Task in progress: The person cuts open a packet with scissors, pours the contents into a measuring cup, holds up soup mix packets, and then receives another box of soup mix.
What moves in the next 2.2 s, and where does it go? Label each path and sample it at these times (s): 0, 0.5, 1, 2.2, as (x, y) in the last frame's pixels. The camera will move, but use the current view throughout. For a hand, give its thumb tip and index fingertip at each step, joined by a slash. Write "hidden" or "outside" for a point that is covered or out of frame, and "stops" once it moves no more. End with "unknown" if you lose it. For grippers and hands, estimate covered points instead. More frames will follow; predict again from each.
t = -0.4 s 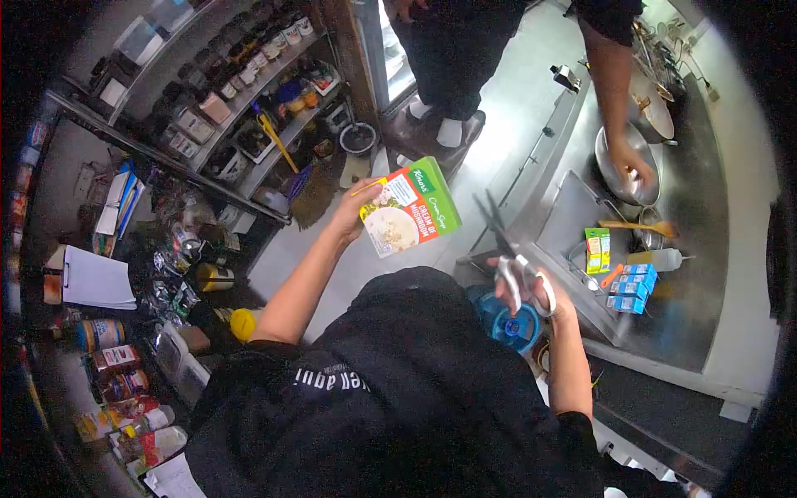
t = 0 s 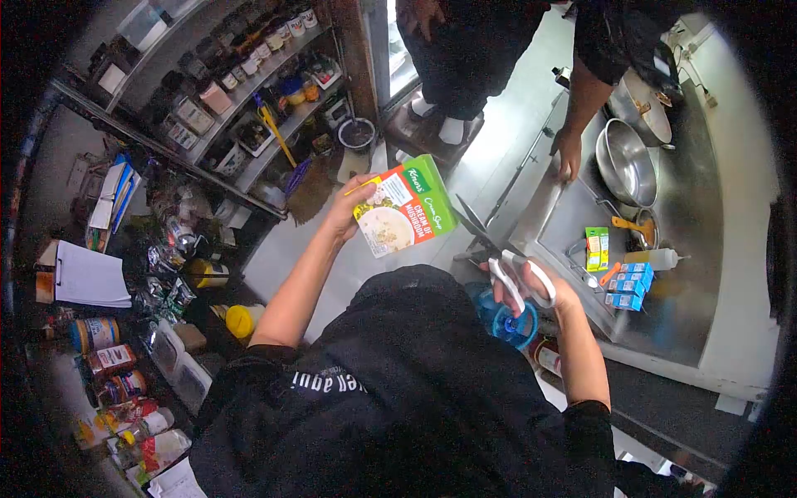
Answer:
Knorr cream of mushroom soup packet: (405, 207) (392, 205) (392, 208) (454, 225)
white and grey handled scissors: (501, 255) (493, 262) (492, 259) (522, 272)
left hand: (372, 184)/(379, 178) (361, 185)/(370, 176) (364, 187)/(372, 178) (433, 201)/(441, 189)
right hand: (531, 271)/(487, 270) (525, 278)/(483, 278) (525, 271)/(484, 277) (549, 289)/(504, 287)

